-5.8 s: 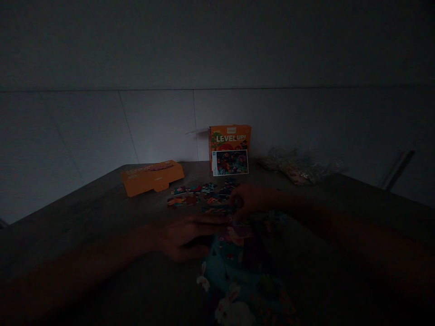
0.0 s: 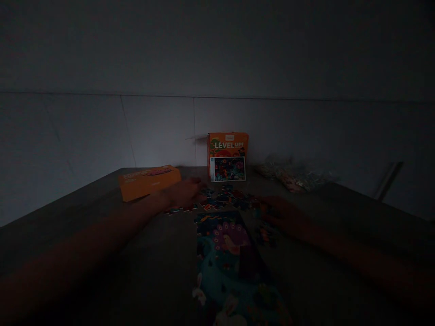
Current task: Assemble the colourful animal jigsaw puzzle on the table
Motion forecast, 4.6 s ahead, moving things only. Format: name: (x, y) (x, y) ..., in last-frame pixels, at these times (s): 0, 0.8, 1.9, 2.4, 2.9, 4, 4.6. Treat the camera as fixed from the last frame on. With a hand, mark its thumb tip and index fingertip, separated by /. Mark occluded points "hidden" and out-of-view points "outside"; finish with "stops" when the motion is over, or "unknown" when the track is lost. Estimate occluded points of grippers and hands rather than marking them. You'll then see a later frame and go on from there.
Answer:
left hand: (203, 200)/(206, 191) (237, 229)/(252, 219) (220, 208)/(222, 190) (224, 208)/(223, 206) (213, 199)/(217, 197) (201, 200)/(211, 195) (194, 212)/(196, 201)

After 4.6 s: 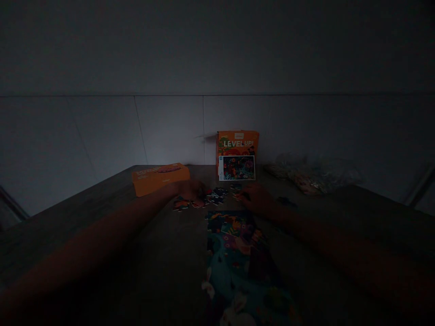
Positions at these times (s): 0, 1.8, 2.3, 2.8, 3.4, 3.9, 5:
teal and pink puzzle piece: hidden (183, 197) (187, 192) (201, 189) hidden hidden hidden
left hand: (203, 209)/(205, 199) (186, 200)/(183, 196) (187, 188)/(191, 190) (206, 190)/(205, 182) (214, 196)/(222, 195) (212, 199)/(215, 195) (202, 184)/(205, 184)

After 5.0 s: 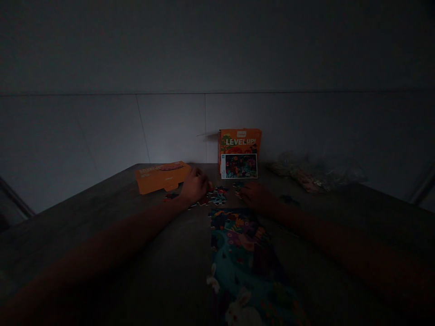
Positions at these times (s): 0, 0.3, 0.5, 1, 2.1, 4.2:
left hand: (205, 182)/(208, 182) (211, 192)/(216, 189) (220, 204)/(225, 195) (204, 186)/(208, 187) (221, 204)/(231, 194) (217, 195)/(218, 195)
right hand: (240, 195)/(241, 197) (241, 195)/(240, 197) (241, 196)/(240, 197) (241, 196)/(241, 198) (239, 199)/(233, 192) (258, 191)/(259, 194)

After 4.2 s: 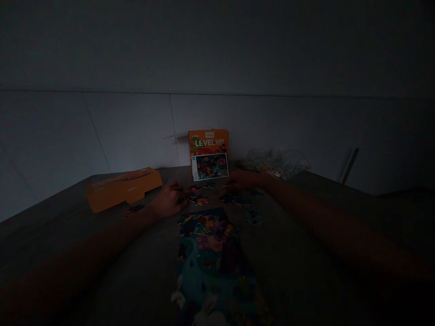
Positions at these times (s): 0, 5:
left hand: (188, 200)/(191, 199) (151, 213)/(150, 207)

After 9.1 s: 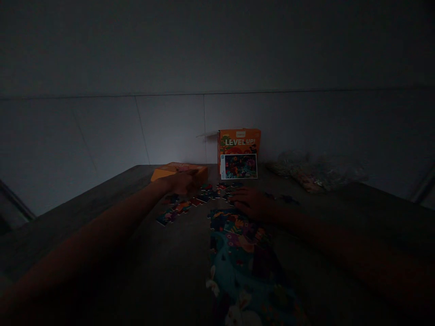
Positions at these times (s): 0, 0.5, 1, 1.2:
blue puzzle piece: hidden (206, 194) (192, 174) (193, 175)
left hand: (195, 193)/(196, 190) (209, 203)/(208, 197) (193, 170)/(197, 169) (195, 168)/(198, 168)
right hand: (235, 204)/(230, 203) (243, 197)/(242, 194) (246, 196)/(246, 194) (247, 195)/(246, 194)

